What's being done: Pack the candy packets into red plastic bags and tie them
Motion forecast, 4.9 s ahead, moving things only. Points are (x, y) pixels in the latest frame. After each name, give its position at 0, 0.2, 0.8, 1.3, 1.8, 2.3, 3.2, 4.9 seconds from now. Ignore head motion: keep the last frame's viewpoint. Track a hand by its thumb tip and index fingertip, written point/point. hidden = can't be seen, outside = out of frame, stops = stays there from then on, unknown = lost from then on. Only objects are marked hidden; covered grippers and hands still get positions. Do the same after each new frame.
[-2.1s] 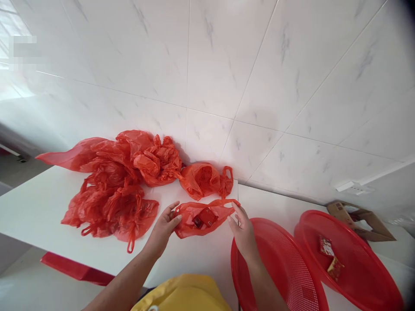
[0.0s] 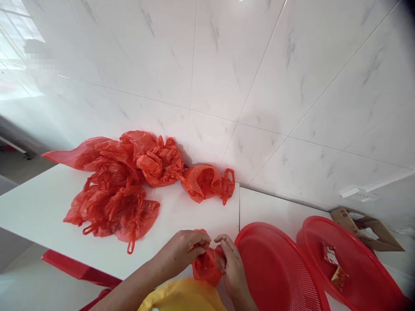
red plastic bag: (207, 264) (200, 278) (217, 268) (218, 268) (217, 266) (217, 260) (197, 264) (128, 212)
left hand: (202, 249)/(211, 252) (203, 254)/(212, 256) (206, 252)/(216, 247) (206, 240)/(204, 245) (202, 245)/(201, 249) (201, 244)/(201, 248) (198, 276)/(202, 240) (152, 189)/(147, 176)
right hand: (222, 240)/(216, 246) (197, 267)/(196, 263) (216, 234)/(211, 243) (220, 240)/(209, 256) (216, 250)/(212, 238) (215, 247)/(209, 236) (199, 261)/(197, 250) unknown

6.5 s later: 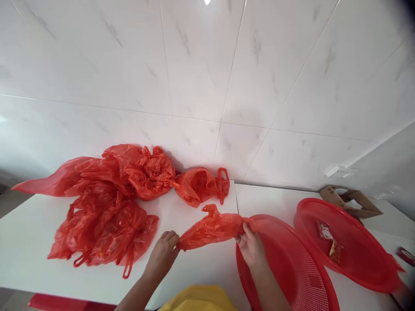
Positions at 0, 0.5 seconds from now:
left hand: (178, 246)/(180, 250) (184, 246)/(194, 224)
right hand: (243, 222)/(241, 221) (232, 228)/(231, 223)

